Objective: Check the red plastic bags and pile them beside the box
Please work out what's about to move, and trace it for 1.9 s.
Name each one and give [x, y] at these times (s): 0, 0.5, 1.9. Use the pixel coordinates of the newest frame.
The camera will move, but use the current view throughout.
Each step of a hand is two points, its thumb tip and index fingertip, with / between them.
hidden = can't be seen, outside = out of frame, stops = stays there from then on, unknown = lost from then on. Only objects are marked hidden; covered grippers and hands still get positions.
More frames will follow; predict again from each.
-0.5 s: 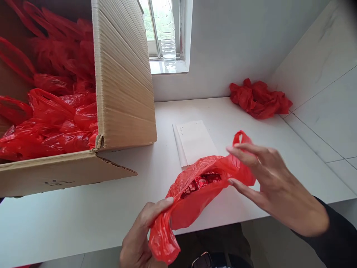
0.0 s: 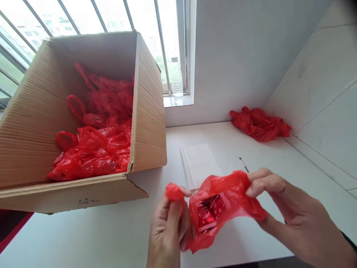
red plastic bag: [215, 207] [208, 215] [210, 228]
left hand: [182, 198]/[192, 199] [223, 217]/[222, 223] [194, 212]/[204, 202]

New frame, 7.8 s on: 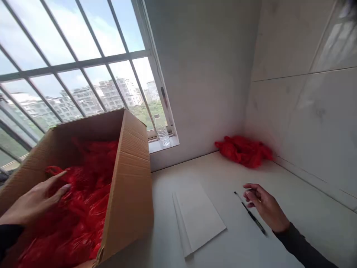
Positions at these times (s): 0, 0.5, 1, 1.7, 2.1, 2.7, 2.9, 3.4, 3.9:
red plastic bag: hidden [235, 151] [227, 188] outside outside outside outside outside outside
right hand: [248, 192]/[245, 190] [235, 152]/[237, 148] [235, 174]/[231, 173] outside outside outside outside/[231, 267] outside/[258, 267] outside

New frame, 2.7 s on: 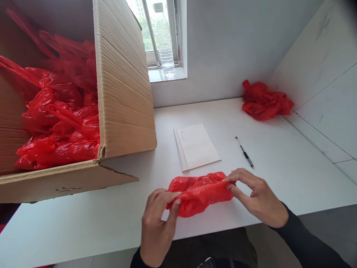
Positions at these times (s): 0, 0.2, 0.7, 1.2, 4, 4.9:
red plastic bag: [199, 194] [199, 192] [204, 191] [192, 196] [190, 212] [198, 205]
left hand: [179, 201]/[182, 197] [175, 201]/[176, 190] [163, 211]/[163, 202] [175, 215]/[165, 213] [234, 209]/[223, 201] [184, 192]/[193, 180]
right hand: [231, 186]/[225, 187] [224, 194]/[218, 177] [249, 189]/[256, 176] [220, 184]/[216, 188] [210, 224]/[198, 234] [194, 181]/[180, 177]

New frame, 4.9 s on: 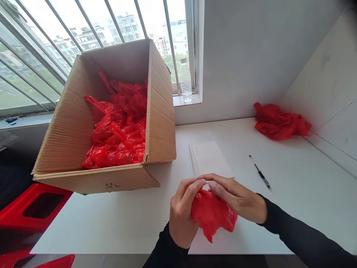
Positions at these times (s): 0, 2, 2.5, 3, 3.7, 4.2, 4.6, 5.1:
red plastic bag: [212, 211] [120, 123] hidden hidden [128, 123] stops
red plastic bag: hidden hidden [269, 123] [246, 147] [211, 200] [210, 201] [215, 197] [203, 204]
left hand: [200, 195]/[208, 184] [126, 103]/[118, 97] unknown
right hand: [208, 186]/[197, 182] [261, 154]/[256, 155] [266, 125]/[272, 121] [252, 155]/[248, 153] [224, 194]/[221, 197] [230, 186]/[228, 190] [243, 187]/[244, 184] [212, 208]/[207, 210]

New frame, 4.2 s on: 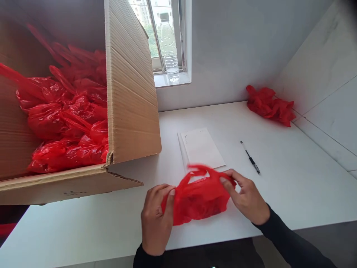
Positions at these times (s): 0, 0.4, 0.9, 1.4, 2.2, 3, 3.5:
red plastic bag: [200, 198] [206, 195] [192, 202] [197, 201] [198, 205] [177, 211] [186, 215]
left hand: [171, 195]/[175, 191] [181, 197]/[184, 191] [185, 209]/[176, 194] [193, 212]/[189, 197] [180, 224]/[165, 203] [173, 231]/[147, 235] [174, 224]/[163, 211]
right hand: [222, 180]/[220, 183] [236, 181]/[236, 177] [202, 204]/[197, 208] [203, 209]/[201, 213] [214, 221]/[195, 209] [203, 208]/[188, 203] [209, 206]/[210, 215]

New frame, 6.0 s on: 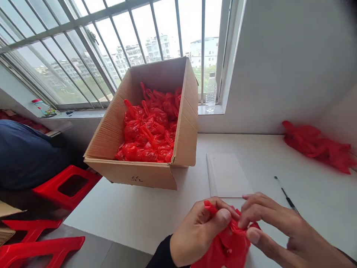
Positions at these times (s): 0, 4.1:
left hand: [234, 209]/[240, 222] [224, 188]/[220, 173]
right hand: [243, 226]/[234, 220] [292, 161]/[274, 148]

